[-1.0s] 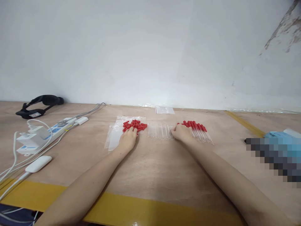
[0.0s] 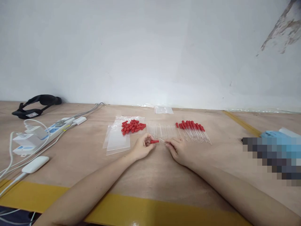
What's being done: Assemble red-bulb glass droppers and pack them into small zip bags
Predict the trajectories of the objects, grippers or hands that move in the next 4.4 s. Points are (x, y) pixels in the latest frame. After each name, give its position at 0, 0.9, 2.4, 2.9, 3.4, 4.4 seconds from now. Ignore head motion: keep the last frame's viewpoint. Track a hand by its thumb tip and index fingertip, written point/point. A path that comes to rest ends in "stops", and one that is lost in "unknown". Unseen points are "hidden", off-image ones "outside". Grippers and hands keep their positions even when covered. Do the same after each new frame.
left hand: (156, 145)/(153, 142) (159, 145)/(157, 145) (151, 143)/(151, 140) (151, 143)/(151, 142) (151, 143)/(151, 142) (141, 126)/(141, 126)
right hand: (167, 145)/(164, 144) (165, 149)/(162, 149) (183, 128)/(185, 134) (180, 128)/(183, 133) (178, 129)/(180, 133) (172, 141)/(170, 139)

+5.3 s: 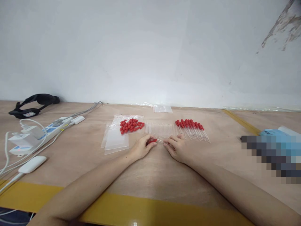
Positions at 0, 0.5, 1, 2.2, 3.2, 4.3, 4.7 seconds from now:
red rubber bulb: (152, 141) (154, 144) (155, 146) (183, 119) hidden hidden hidden
clear glass dropper tube: (162, 141) (161, 144) (162, 146) (186, 126) hidden hidden hidden
left hand: (156, 143)/(156, 140) (156, 144)/(157, 145) (158, 146)/(157, 147) (137, 132)/(136, 128) (136, 129)/(136, 128) (156, 141)/(157, 141) (157, 142)/(157, 143)
right hand: (166, 143)/(163, 143) (166, 145)/(162, 145) (165, 145)/(165, 148) (187, 125)/(188, 129) (177, 127)/(178, 131) (166, 146)/(164, 145) (166, 147)/(163, 147)

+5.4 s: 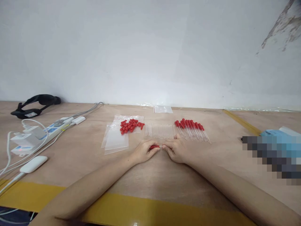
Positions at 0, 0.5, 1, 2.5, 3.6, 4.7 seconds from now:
red rubber bulb: (155, 147) (160, 134) hidden hidden hidden hidden
clear glass dropper tube: (162, 146) (168, 137) hidden hidden hidden hidden
red rubber bulb: hidden hidden hidden (151, 140) (153, 145) (185, 117)
clear glass dropper tube: hidden hidden hidden (164, 141) (161, 145) (189, 124)
left hand: (159, 148)/(159, 149) (152, 141)/(152, 133) (142, 135)/(141, 131) (155, 141)/(150, 140) (157, 147)/(157, 147) (140, 133)/(139, 130)
right hand: (164, 146)/(165, 151) (170, 136)/(168, 140) (183, 127)/(187, 132) (167, 145)/(164, 143) (167, 145)/(163, 147) (188, 125)/(188, 128)

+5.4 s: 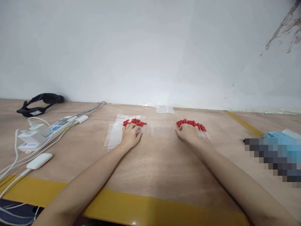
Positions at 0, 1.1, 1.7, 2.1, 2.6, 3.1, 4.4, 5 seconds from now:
red rubber bulb: hidden (152, 135) (153, 140) (155, 145) (156, 148) (170, 127) hidden hidden
clear glass dropper tube: hidden (167, 139) (162, 143) (163, 145) (162, 148) (176, 132) hidden hidden
left hand: (141, 132)/(141, 129) (153, 136)/(154, 136) (157, 142)/(157, 142) (158, 146)/(159, 147) (160, 150)/(160, 150) (149, 138)/(148, 131) (145, 123)/(142, 124) (151, 145)/(153, 144)
right hand: (178, 129)/(181, 134) (171, 141)/(169, 140) (165, 146)/(163, 146) (167, 146)/(163, 147) (164, 147)/(164, 151) (177, 133)/(175, 133) (175, 128)/(177, 132) (176, 140)/(171, 138)

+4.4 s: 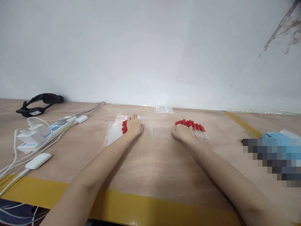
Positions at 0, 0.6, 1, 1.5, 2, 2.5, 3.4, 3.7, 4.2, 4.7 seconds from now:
clear glass dropper tube: hidden (170, 137) (165, 143) (164, 143) (164, 147) (164, 149) hidden hidden hidden hidden
left hand: (144, 124)/(141, 124) (150, 145)/(152, 144) (156, 142)/(157, 144) (158, 142)/(157, 144) (158, 147)/(160, 148) (160, 151)/(160, 151) (148, 141)/(149, 136) (148, 142)/(149, 139) (140, 134)/(141, 134) (130, 127)/(131, 126)
right hand: (174, 128)/(176, 132) (175, 140)/(170, 138) (170, 145)/(168, 146) (168, 146)/(167, 147) (169, 147)/(167, 149) (166, 149)/(167, 153) (179, 127)/(181, 133) (177, 128)/(180, 132) (172, 130)/(175, 132) (174, 130)/(177, 133)

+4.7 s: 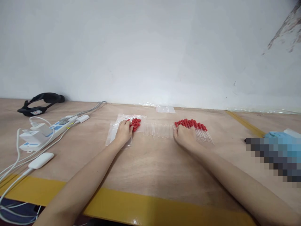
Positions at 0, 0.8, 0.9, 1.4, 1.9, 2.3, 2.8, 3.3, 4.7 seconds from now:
red rubber bulb: hidden (156, 146) (156, 145) (157, 142) (158, 147) (157, 149) (162, 139) (179, 122) hidden
clear glass dropper tube: (174, 129) (170, 143) (168, 144) (166, 144) (166, 147) (165, 149) (170, 141) hidden hidden
left hand: (132, 126)/(133, 126) (158, 150)/(158, 143) (159, 148)/(159, 147) (160, 144)/(161, 144) (161, 149)/(161, 149) (161, 152)/(162, 151) (157, 144)/(157, 136) (151, 143)/(152, 140) unknown
right hand: (176, 129)/(179, 132) (174, 145)/(172, 145) (173, 146)/(171, 146) (169, 148)/(167, 148) (171, 149)/(166, 148) (167, 150)/(166, 152) (171, 142)/(169, 145) (179, 125)/(181, 128) (177, 136)/(177, 137)

